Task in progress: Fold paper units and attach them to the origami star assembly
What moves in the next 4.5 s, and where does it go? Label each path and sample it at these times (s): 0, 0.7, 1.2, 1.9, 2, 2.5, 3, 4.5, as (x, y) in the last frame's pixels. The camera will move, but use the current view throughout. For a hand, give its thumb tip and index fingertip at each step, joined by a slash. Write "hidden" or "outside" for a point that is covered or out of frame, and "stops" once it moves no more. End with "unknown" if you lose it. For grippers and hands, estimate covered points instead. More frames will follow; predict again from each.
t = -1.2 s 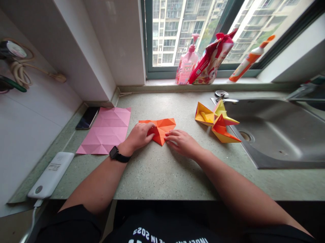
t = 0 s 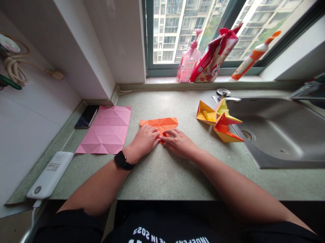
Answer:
left hand: (160, 139)/(159, 138) (160, 151)/(161, 150) (154, 145)/(153, 144) (149, 139)/(147, 140) (153, 143)/(152, 145) (157, 146)/(156, 148) (143, 131)/(139, 132) (155, 135)/(155, 133)
right hand: (163, 143)/(159, 142) (168, 142)/(159, 141) (168, 143)/(159, 142) (172, 143)/(159, 142) (171, 143)/(159, 142) (172, 144)/(159, 142) (171, 143)/(159, 141) (164, 156)/(155, 156)

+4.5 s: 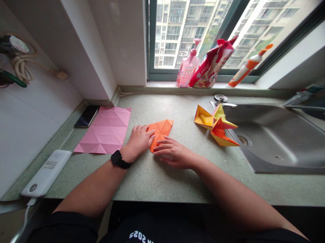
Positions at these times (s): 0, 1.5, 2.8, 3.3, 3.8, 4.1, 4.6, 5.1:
left hand: (153, 137)/(154, 134) (155, 142)/(156, 145) (147, 131)/(150, 129) (154, 139)/(162, 139) (157, 143)/(164, 141) (156, 143)/(164, 141) (156, 142)/(164, 143) (153, 142)/(158, 143)
right hand: (162, 158)/(153, 157) (174, 143)/(168, 145) (174, 134)/(169, 131) (170, 140)/(164, 142) (168, 143)/(168, 146) (180, 141)/(181, 147) (177, 134)/(173, 135) (166, 142)/(163, 143)

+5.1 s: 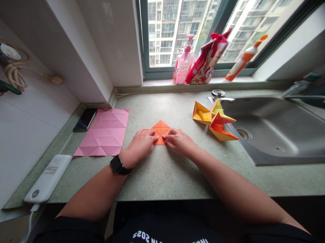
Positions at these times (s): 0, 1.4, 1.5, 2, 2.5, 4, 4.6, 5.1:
orange origami paper sheet: (161, 134) (158, 134) (158, 133) (160, 131) (171, 131) (159, 132) stops
left hand: (153, 142)/(157, 142) (144, 128)/(145, 124) (145, 127)/(145, 124) (152, 126)/(150, 125) (150, 127)/(152, 118) (157, 145)/(158, 140) (154, 141)/(160, 138) (154, 139)/(160, 130)
right hand: (165, 141)/(163, 142) (164, 143)/(160, 135) (162, 146)/(159, 134) (168, 137)/(162, 133) (175, 130)/(169, 128) (164, 144)/(161, 140) (167, 142)/(162, 142) (171, 140)/(164, 137)

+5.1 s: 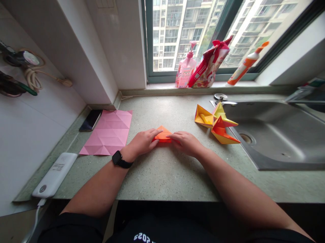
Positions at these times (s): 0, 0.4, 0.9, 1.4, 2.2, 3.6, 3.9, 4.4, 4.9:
left hand: (156, 140)/(163, 132) (151, 135)/(158, 128) (160, 142)/(164, 142) (159, 143)/(165, 143) (159, 143)/(164, 144) (151, 142)/(151, 144) (145, 139)/(144, 142) (160, 145)/(162, 143) (156, 142)/(155, 144)
right hand: (173, 142)/(166, 139) (173, 136)/(168, 131) (175, 132)/(170, 128) (167, 143)/(165, 143) (181, 140)/(183, 146) (166, 143)/(163, 143) (167, 143)/(163, 144) (167, 144)/(163, 143) (175, 139)/(176, 145)

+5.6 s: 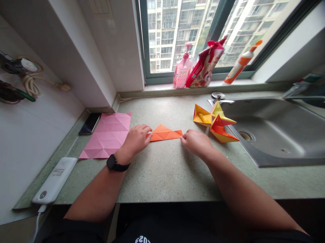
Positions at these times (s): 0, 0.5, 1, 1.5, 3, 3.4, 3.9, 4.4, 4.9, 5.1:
orange origami paper sheet: (162, 134) (160, 130) (160, 136) (156, 133) stops
left hand: (150, 135)/(152, 134) (159, 144)/(159, 140) (160, 144)/(162, 145) (159, 144)/(161, 141) (160, 144)/(164, 145) (161, 144)/(167, 142) (160, 144)/(166, 145) stops
right hand: (182, 138)/(184, 145) (173, 139)/(169, 135) (166, 139)/(160, 135) (169, 142)/(167, 143) (170, 137)/(169, 138) (168, 136)/(168, 137) (167, 138)/(166, 131) (168, 138)/(170, 128) (176, 132)/(174, 125) (171, 135)/(171, 126)

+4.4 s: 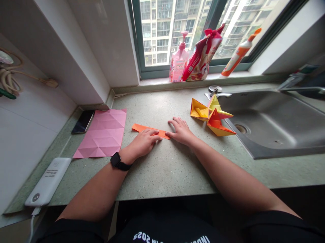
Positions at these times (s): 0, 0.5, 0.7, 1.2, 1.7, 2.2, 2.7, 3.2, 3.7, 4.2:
orange origami paper sheet: (151, 130) (151, 131) (151, 130) (152, 130) (152, 131) (153, 133) (156, 129) (159, 128) stops
left hand: (156, 141)/(162, 142) (155, 142)/(161, 143) (157, 142)/(162, 142) (159, 142)/(162, 142) (160, 144)/(163, 139) (150, 135)/(148, 135) (155, 140)/(152, 135) (158, 145)/(158, 139) (158, 139)/(159, 140) (156, 137)/(159, 135)
right hand: (165, 134)/(167, 123) (173, 127)/(171, 121) (168, 131)/(168, 121) (164, 136)/(167, 122) (177, 123)/(173, 118) (167, 137)/(163, 137) (164, 139)/(160, 136) (169, 135)/(164, 134) (165, 140)/(161, 141) (165, 140)/(160, 138)

